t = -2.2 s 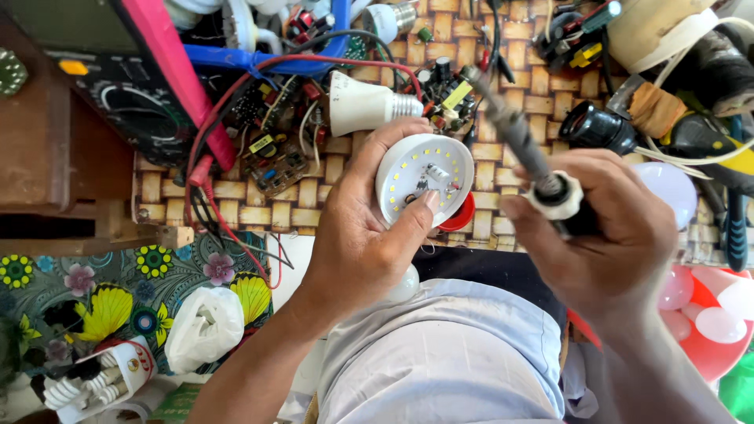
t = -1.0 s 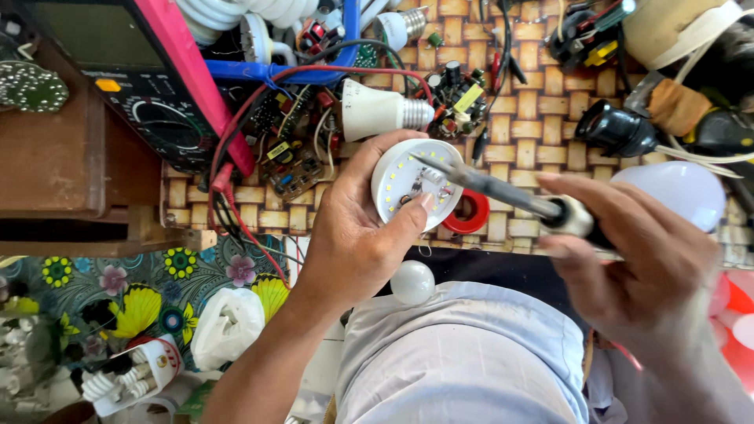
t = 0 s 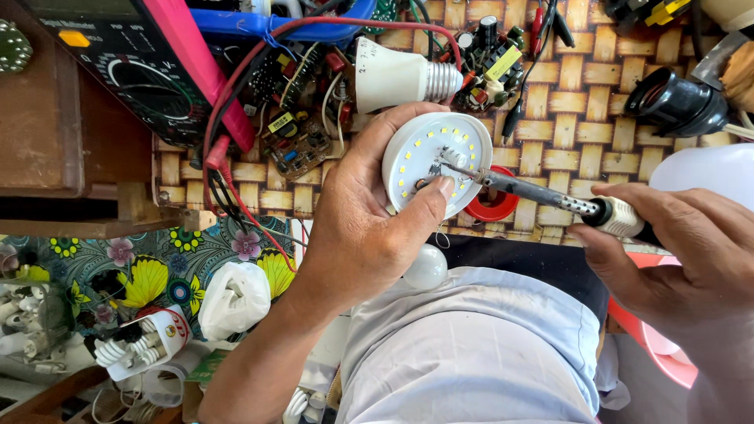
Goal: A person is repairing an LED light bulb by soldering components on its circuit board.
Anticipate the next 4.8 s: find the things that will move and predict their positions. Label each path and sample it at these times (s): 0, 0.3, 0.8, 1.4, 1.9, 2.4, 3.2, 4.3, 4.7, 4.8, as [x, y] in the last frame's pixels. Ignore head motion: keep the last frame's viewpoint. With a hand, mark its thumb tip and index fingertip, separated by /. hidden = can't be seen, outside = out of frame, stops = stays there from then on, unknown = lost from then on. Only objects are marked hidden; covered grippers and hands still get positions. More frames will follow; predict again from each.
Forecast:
soldering iron: [597, 212] [594, 213] [590, 214] [582, 218] [582, 219] [580, 220] [571, 221] [572, 223] stops
left hand: [446, 186]/[443, 116] [446, 189]/[442, 119] [446, 189]/[441, 120] [443, 190]/[441, 125] [444, 194]/[441, 124] [442, 193]/[442, 122] [432, 198]/[440, 118] stops
right hand: [576, 231]/[605, 194] [573, 232]/[601, 194] [571, 232]/[598, 192] [568, 230]/[596, 202] [564, 232]/[596, 207] [566, 229]/[595, 211] [558, 244]/[586, 211] [558, 244]/[579, 208] [562, 245]/[585, 216] [561, 246]/[585, 215]

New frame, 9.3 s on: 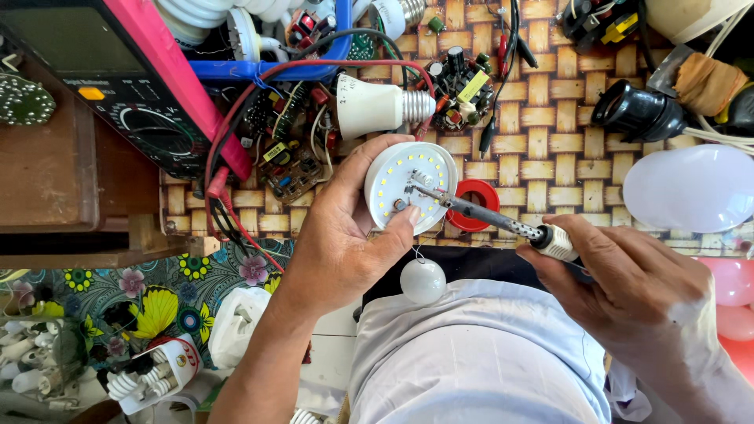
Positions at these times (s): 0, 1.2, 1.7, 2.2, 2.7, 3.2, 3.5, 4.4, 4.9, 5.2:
white LED bulb with exposed circuit board: [411, 187] [425, 183] [423, 182] [426, 180] [425, 180] [425, 183] [426, 182] [436, 182] stops
soldering iron: [542, 237] [482, 231] [487, 219] [483, 211] [481, 212] [476, 220] [477, 222] [504, 218] [613, 224] [607, 229]
left hand: [414, 214]/[408, 143] [433, 213]/[416, 135] [430, 210]/[422, 133] [432, 205]/[422, 134] [434, 203]/[424, 138] [430, 203]/[420, 134] [430, 207]/[424, 134] [440, 199]/[432, 136] [440, 205]/[436, 144] [434, 207]/[433, 141]
right hand: [526, 247]/[556, 221] [446, 243]/[471, 236] [446, 237]/[464, 217] [448, 229]/[468, 217] [443, 236]/[470, 222] [442, 244]/[456, 230] [446, 246]/[457, 234] [478, 258]/[490, 222] [600, 250]/[634, 195] [593, 251]/[626, 206]

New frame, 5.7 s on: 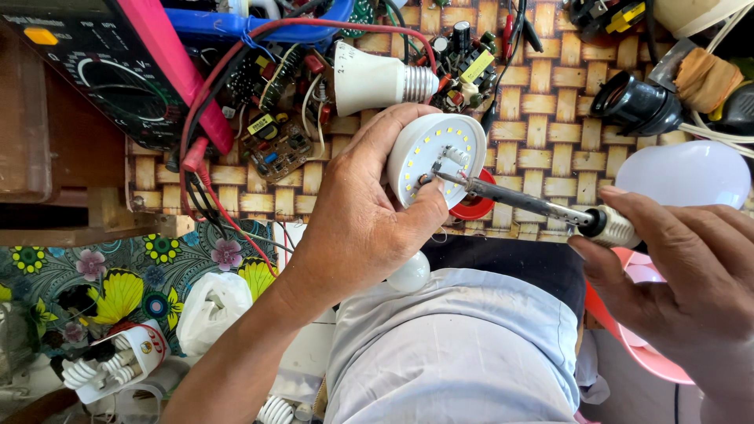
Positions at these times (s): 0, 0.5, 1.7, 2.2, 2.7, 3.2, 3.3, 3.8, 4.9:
white LED bulb with exposed circuit board: [438, 163] [439, 162] [438, 161] [456, 163] [459, 164] [461, 168] [459, 168] [465, 176] [449, 160]
soldering iron: [593, 223] [594, 223] [593, 219] [507, 213] [510, 208] [508, 205] [506, 205] [539, 171] [594, 232]
left hand: [433, 191]/[437, 122] [435, 191]/[440, 122] [445, 185]/[439, 115] [464, 191]/[448, 120] [462, 194]/[450, 120] [461, 191]/[458, 122] [464, 191]/[457, 121] [474, 197]/[471, 131] [451, 183]/[445, 112]
right hand: [577, 243]/[610, 198] [579, 244]/[612, 198] [574, 242]/[594, 198] [475, 226]/[493, 217] [473, 224]/[487, 208] [473, 226]/[485, 215] [470, 228]/[483, 216] [476, 194]/[527, 170] [578, 256]/[612, 204]

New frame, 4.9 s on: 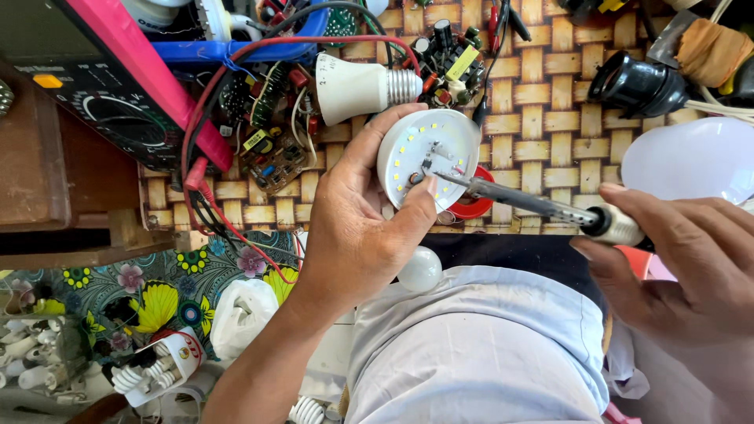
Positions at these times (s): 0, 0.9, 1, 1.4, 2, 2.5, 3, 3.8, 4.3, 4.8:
soldering iron: [595, 221] [580, 214] [578, 215] [569, 219] [557, 223] [558, 233] [559, 237] [558, 237] [560, 227] [566, 243]
left hand: [432, 183]/[423, 112] [430, 190]/[424, 113] [430, 190]/[424, 113] [426, 194]/[417, 115] [420, 196]/[398, 101] [423, 202]/[392, 104] [428, 201]/[392, 106] [423, 201]/[390, 102] [431, 201]/[404, 110] [427, 200]/[393, 108]
right hand: [580, 246]/[612, 191] [565, 232]/[597, 188] [565, 235]/[595, 184] [560, 237]/[584, 187] [547, 241]/[574, 197] [548, 248]/[571, 199] [547, 249]/[575, 203] [548, 246]/[578, 206] [545, 240]/[581, 202] [552, 259]/[582, 213]

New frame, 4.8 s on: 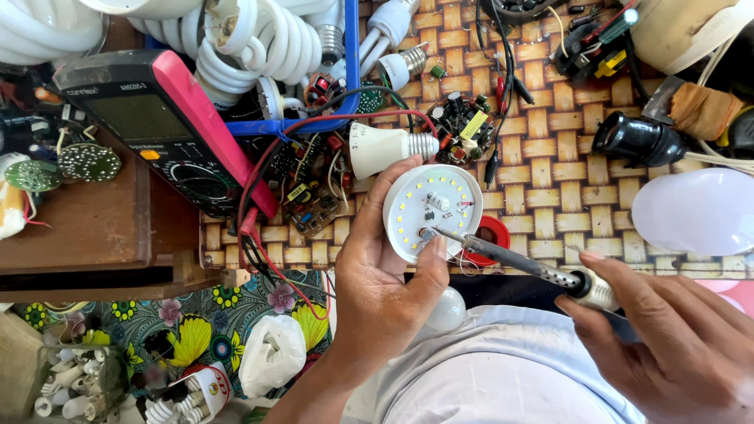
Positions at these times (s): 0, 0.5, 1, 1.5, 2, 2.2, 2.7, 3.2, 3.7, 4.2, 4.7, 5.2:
white LED bulb with exposed circuit board: [434, 213] [436, 214] [436, 214] [431, 218] [428, 220] [430, 224] [429, 228] [429, 232] [434, 238] stops
left hand: [442, 245]/[410, 167] [443, 245]/[415, 167] [443, 245]/[413, 168] [439, 248]/[412, 172] [434, 247]/[407, 169] [433, 251]/[408, 174] [427, 258]/[415, 180] [424, 261]/[419, 184] [421, 270]/[428, 191] [419, 271]/[429, 196] stops
right hand: [566, 299]/[590, 256] [565, 288]/[590, 250] [559, 286]/[583, 247] [553, 289]/[580, 252] [568, 290]/[586, 253] [566, 287]/[584, 249] [561, 288]/[581, 252] [559, 288]/[580, 253] [564, 295]/[580, 256] [559, 294]/[583, 259] stops

